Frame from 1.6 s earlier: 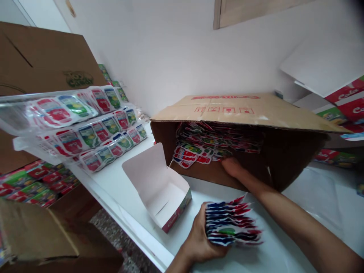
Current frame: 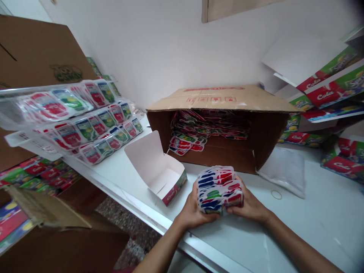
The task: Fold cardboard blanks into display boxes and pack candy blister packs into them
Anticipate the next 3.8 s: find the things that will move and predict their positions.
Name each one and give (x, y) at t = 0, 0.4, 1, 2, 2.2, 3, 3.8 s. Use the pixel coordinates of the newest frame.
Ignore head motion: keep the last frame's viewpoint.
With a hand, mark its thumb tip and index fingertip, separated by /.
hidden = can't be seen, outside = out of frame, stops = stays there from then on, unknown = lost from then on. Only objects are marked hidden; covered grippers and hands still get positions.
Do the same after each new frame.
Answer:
stack of candy blister packs: (220, 189) (222, 191) (224, 193) (232, 216) (226, 202) (157, 169) (153, 176)
left hand: (219, 219)/(204, 177) (219, 223)/(206, 179) (219, 222)/(208, 180) (223, 240)/(217, 195) (227, 233)/(213, 191) (152, 166)/(144, 164) (149, 178)/(139, 171)
right hand: (228, 209)/(231, 172) (234, 222)/(234, 173) (234, 220)/(247, 174) (241, 236)/(232, 187) (234, 221)/(227, 195) (156, 160)/(164, 158) (155, 171)/(160, 159)

